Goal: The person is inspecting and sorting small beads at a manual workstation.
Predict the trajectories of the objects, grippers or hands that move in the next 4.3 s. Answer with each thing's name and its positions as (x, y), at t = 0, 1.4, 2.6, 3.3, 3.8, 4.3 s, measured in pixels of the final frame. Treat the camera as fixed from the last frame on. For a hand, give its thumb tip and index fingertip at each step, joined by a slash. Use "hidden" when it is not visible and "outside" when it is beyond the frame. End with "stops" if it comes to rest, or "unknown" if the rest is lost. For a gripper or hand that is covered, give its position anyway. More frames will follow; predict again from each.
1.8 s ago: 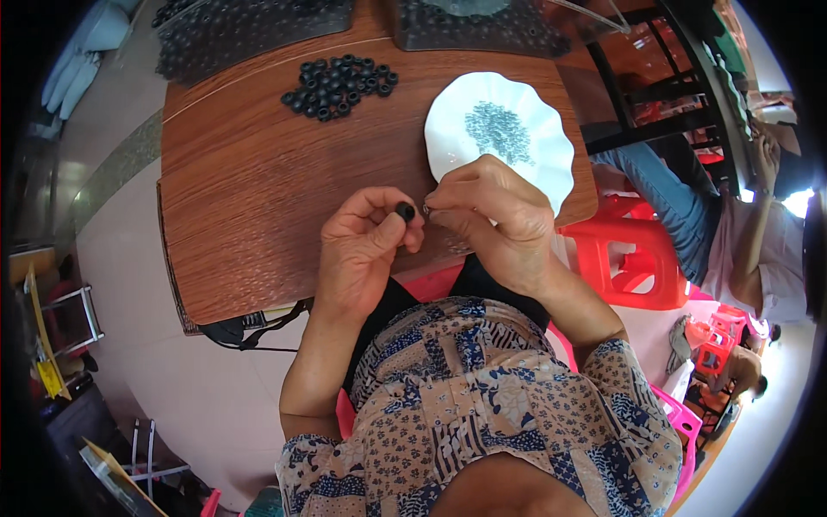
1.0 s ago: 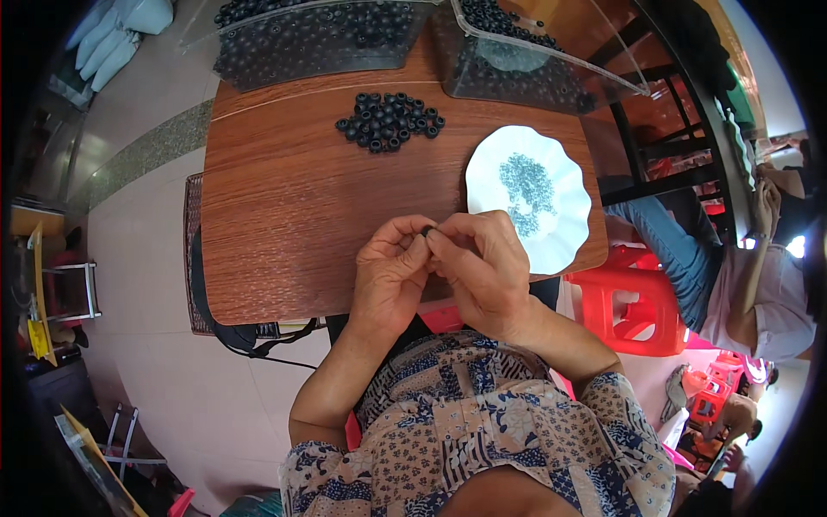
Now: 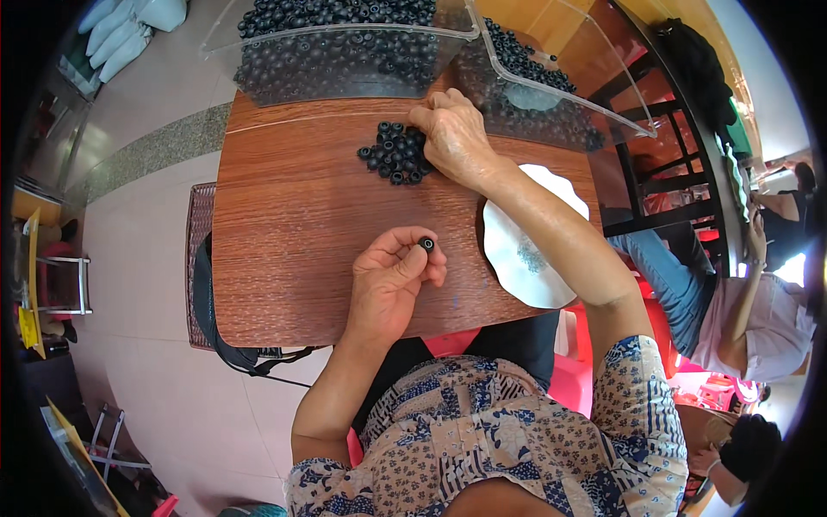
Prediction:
black hollow bead: (426, 244) (426, 243) (473, 275) (473, 277) (478, 282) (478, 282)
left hand: (419, 247)/(430, 235) (418, 246)/(429, 235) (472, 281)/(475, 263) (473, 285)/(472, 266) (477, 285)/(480, 273) (477, 285)/(479, 275)
right hand: (435, 126)/(413, 121) (406, 128)/(410, 118) (496, 282)/(495, 271) (491, 286)/(491, 273) (496, 288)/(497, 278) (498, 285)/(496, 280)

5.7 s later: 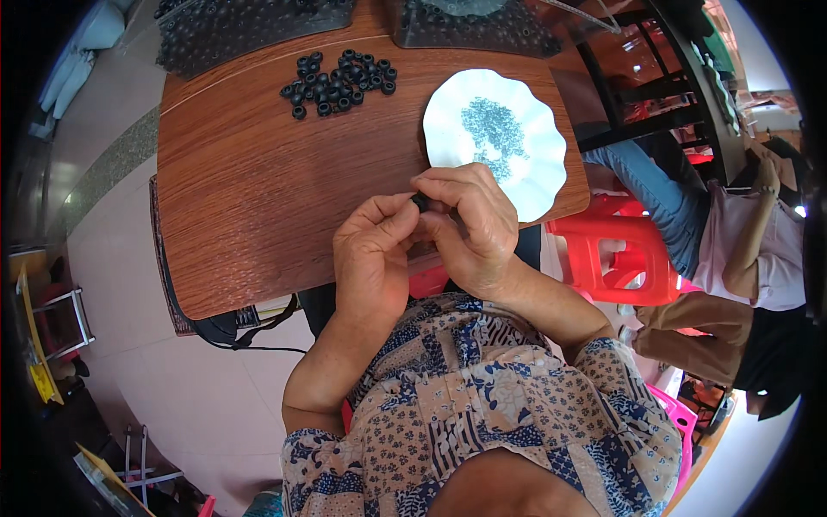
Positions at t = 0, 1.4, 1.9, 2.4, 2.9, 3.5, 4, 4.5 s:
black hollow bead: (420, 202) (267, 39) hidden hidden hidden hidden hidden hidden
black hollow bead: (298, 112) (298, 112) (298, 112) (298, 112) hidden hidden (350, 169) (403, 191)
left hand: (403, 205)/(413, 200) (275, 43)/(266, 31) outside (300, 121)/(302, 103) (301, 125)/(292, 117) (284, 149)/(296, 130) (347, 180)/(345, 151) (402, 196)/(397, 177)
right hand: (429, 215)/(430, 186) (451, 211)/(450, 174) (465, 212)/(461, 184) (454, 220)/(453, 197) (454, 233)/(454, 213) (514, 161)/(514, 150) (489, 147)/(490, 140) (495, 154)/(492, 144)

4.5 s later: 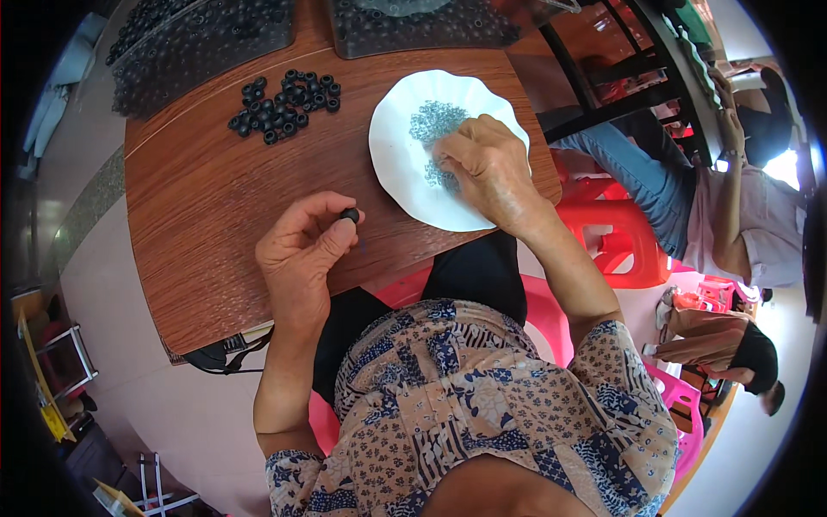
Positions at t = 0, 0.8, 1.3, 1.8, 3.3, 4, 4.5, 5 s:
black hollow bead: (349, 216) (351, 215) (348, 222) (356, 213) (321, 214) (302, 203) (298, 205) (326, 213)
small black bead insert: hidden hidden hidden hidden hidden hidden (327, 141) (353, 199)
tiny metal spring: hidden hidden hidden (391, 188) hidden (317, 200) (313, 201) (335, 208)
left hand: (350, 219)/(345, 200) (353, 220)/(349, 200) (353, 227)/(347, 205) (351, 215)/(362, 196) (324, 213)/(333, 198) (308, 206)/(317, 192) (303, 207)/(313, 193) (325, 212)/(334, 198)
right hand: (451, 158)/(447, 149) (429, 166)/(423, 155) (424, 169)/(425, 163) (408, 188)/(403, 177) (359, 211)/(337, 199) (327, 107)/(311, 107) (338, 145)/(331, 135) (363, 208)/(355, 192)

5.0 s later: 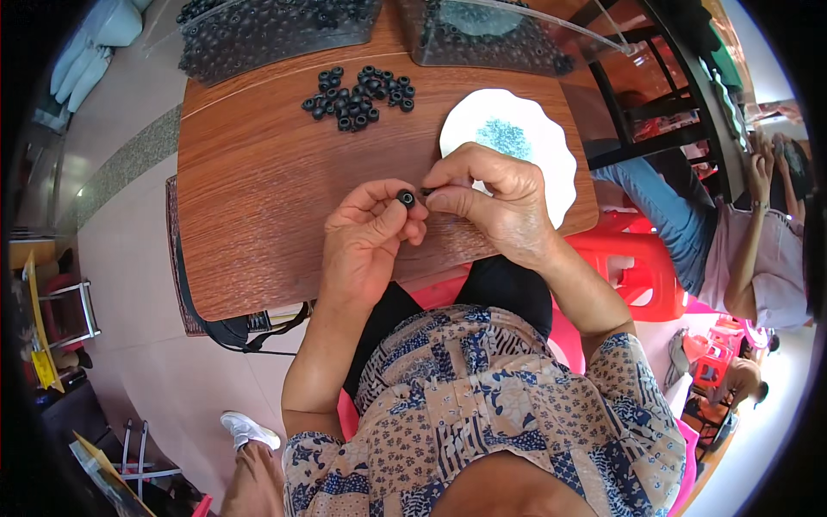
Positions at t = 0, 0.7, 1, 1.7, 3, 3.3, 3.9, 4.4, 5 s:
black hollow bead: (406, 198) (455, 212) (464, 214) (463, 221) (446, 222) (438, 211) hidden hidden hidden
small black bead insert: (428, 191) (466, 214) (474, 215) (473, 219) hidden hidden hidden hidden hidden
left hand: (397, 200)/(406, 189) (447, 218)/(451, 198) (458, 219)/(463, 203) (461, 227)/(462, 213) (432, 220)/(448, 216) (431, 216)/(442, 210) (413, 204)/(421, 196) outside (303, 98)/(299, 86)
right hand: (435, 201)/(431, 185) (475, 218)/(475, 206) (480, 222)/(482, 207) (480, 226)/(480, 214) (457, 229)/(459, 208) (448, 236)/(452, 208) (443, 225)/(439, 196) (477, 224)/(475, 203) (465, 226)/(465, 209)

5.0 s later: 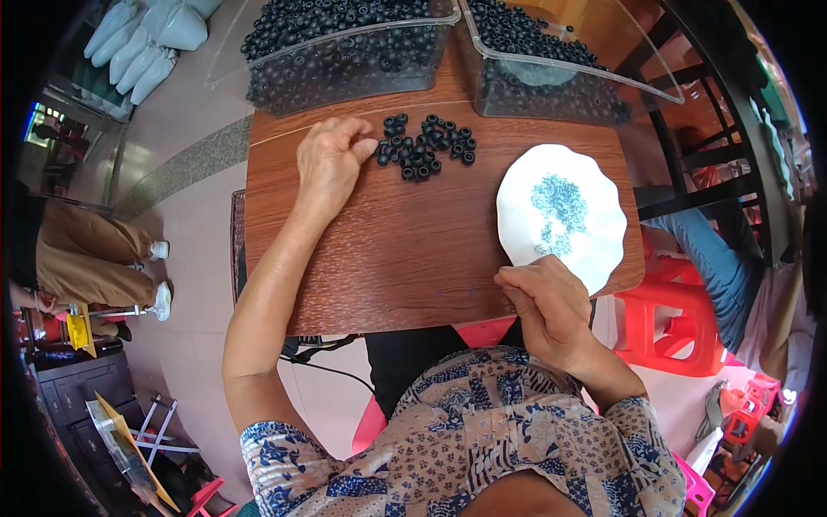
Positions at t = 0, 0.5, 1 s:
left hand: (370, 141)/(366, 129) (365, 165)/(363, 152) (419, 223)/(420, 208)
right hand: (512, 285)/(512, 272) (516, 286)/(514, 273) (488, 273)/(485, 255)

